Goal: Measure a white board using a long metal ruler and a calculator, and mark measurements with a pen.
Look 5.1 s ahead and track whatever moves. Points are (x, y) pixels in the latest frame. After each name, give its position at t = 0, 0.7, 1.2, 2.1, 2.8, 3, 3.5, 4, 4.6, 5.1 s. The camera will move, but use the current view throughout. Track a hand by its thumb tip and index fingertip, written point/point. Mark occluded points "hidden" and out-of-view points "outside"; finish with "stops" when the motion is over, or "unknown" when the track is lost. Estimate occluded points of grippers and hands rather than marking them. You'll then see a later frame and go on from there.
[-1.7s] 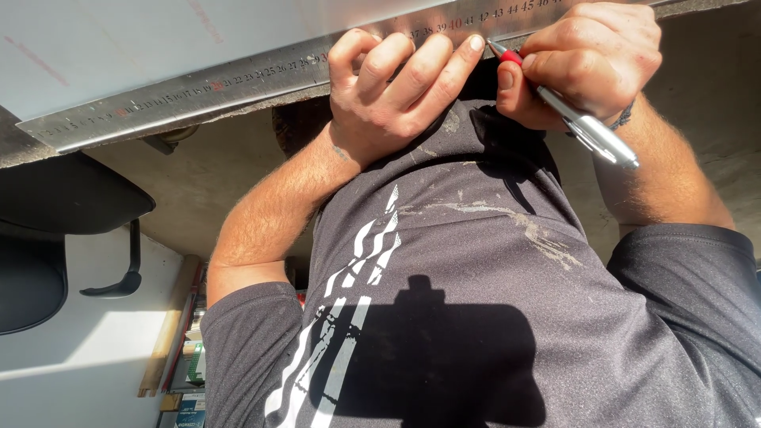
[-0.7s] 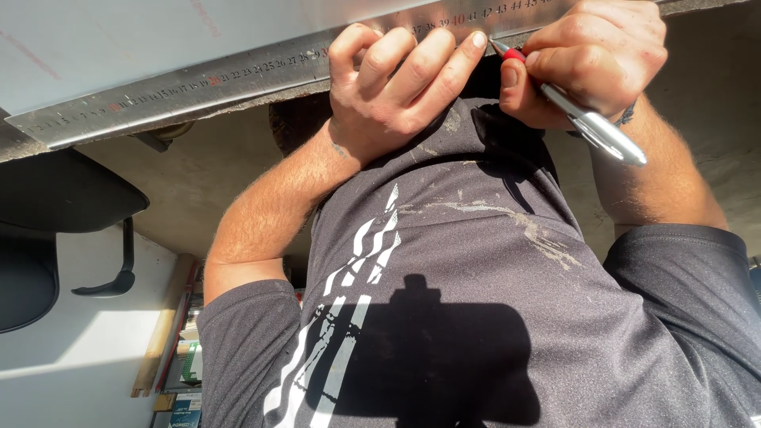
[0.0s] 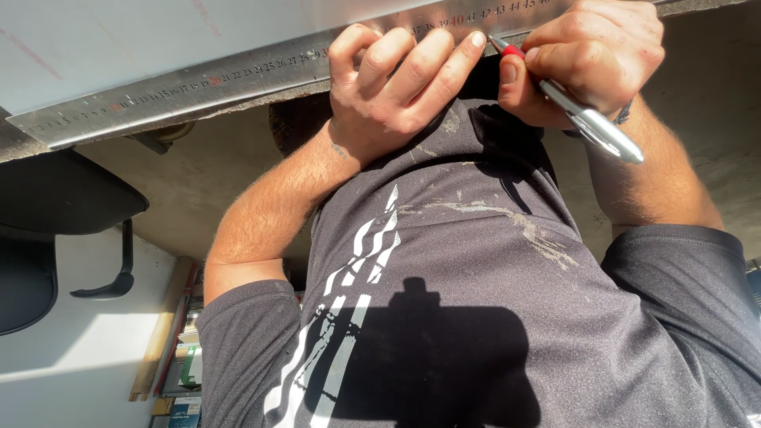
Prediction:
silver pen with red grip: (572, 107) (541, 69) (580, 54) (640, 32) (612, 70) (618, 76) (598, 87) stops
left hand: (460, 51)/(477, 32) (458, 58)/(469, 49) (453, 82)/(467, 66) (460, 69)/(481, 51) (462, 59)/(491, 30) (465, 57)/(497, 35) (467, 63)/(489, 41) stops
right hand: (503, 54)/(528, 66) (446, 39)/outside unknown

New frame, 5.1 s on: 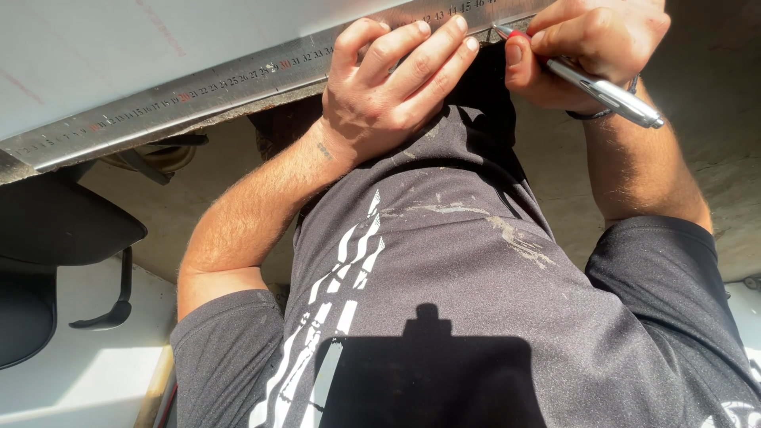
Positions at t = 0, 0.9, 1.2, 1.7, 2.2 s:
silver pen with red grip: (581, 80) (583, 79) (585, 76) (603, 66) outside
left hand: (457, 58)/(474, 37) (456, 60)/(473, 37) (456, 61)/(472, 39) (456, 63)/(474, 42) (463, 94)/(483, 86)
right hand: (514, 30)/(534, 51) (512, 31)/(534, 50) (511, 33)/(532, 48) (522, 29)/(552, 35) outside

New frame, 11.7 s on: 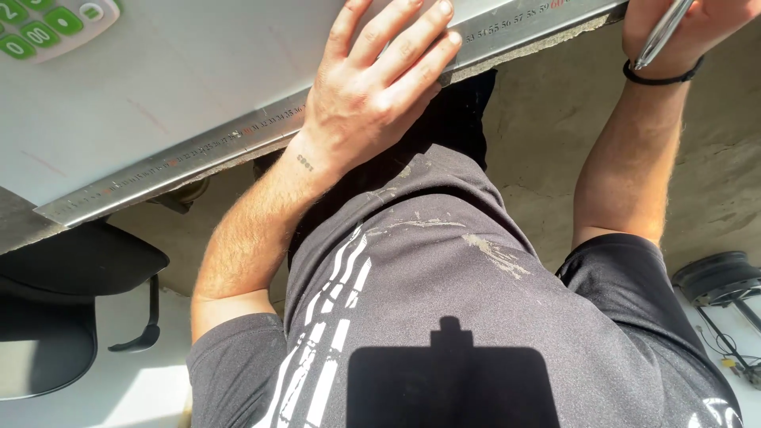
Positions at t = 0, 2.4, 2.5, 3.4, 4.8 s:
silver pen with red grip: (668, 24) (231, 106) (226, 94) outside (621, 27)
left hand: (439, 73)/(458, 31) (442, 120)/(444, 49) (423, 139)/(420, 80) (473, 140)/(471, 109) (375, 119)/(387, 76)
right hand: outside (218, 104)/(110, 61) (216, 96)/(137, 54) outside (540, 38)/(534, 7)

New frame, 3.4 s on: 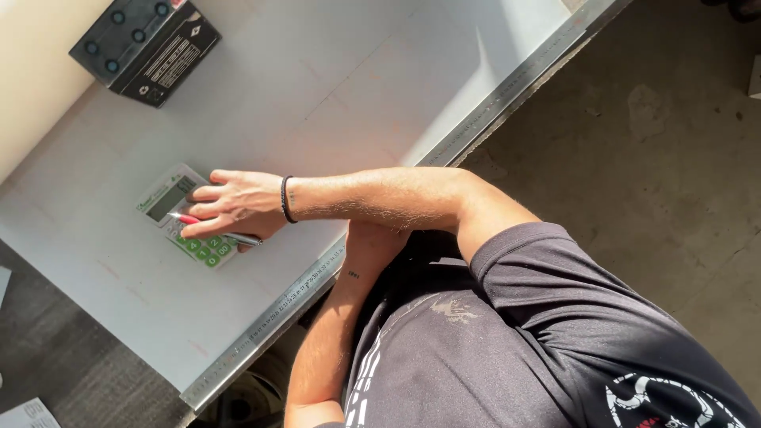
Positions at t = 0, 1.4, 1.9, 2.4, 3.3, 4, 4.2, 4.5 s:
silver pen with red grip: (216, 229) (414, 143) (408, 140) (426, 155) (433, 175) stops
left hand: (423, 229)/(410, 214) (351, 246)/(338, 220) (370, 228)/(367, 206) (371, 221)/(367, 203) stops
right hand: (245, 242)/(182, 232) (386, 166)/(385, 157) (378, 167)/(384, 161) (389, 181)/(404, 172) (391, 190)/(408, 181) stops

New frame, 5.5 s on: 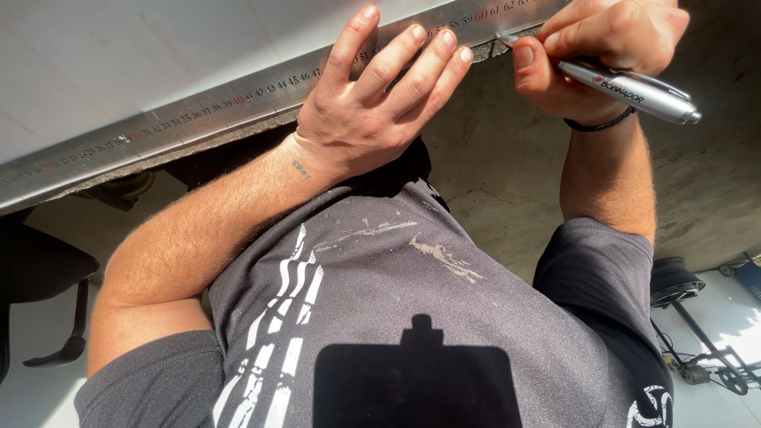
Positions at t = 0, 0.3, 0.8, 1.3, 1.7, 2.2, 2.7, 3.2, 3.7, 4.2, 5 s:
silver pen with red grip: (601, 80) (602, 79) (607, 71) (650, 44) (674, 1) outside outside outside outside outside outside
left hand: (441, 70)/(470, 47) (444, 74)/(470, 47) (446, 69)/(475, 44) (465, 89)/(524, 40) (476, 87)/(538, 40) (487, 68)/(539, 15) outside outside outside outside outside
right hand: (516, 38)/(557, 50) (515, 38)/(558, 51) (521, 37)/(560, 51) (587, 19)/(612, 42) outside/(626, 3) outside outside outside outside outside outside

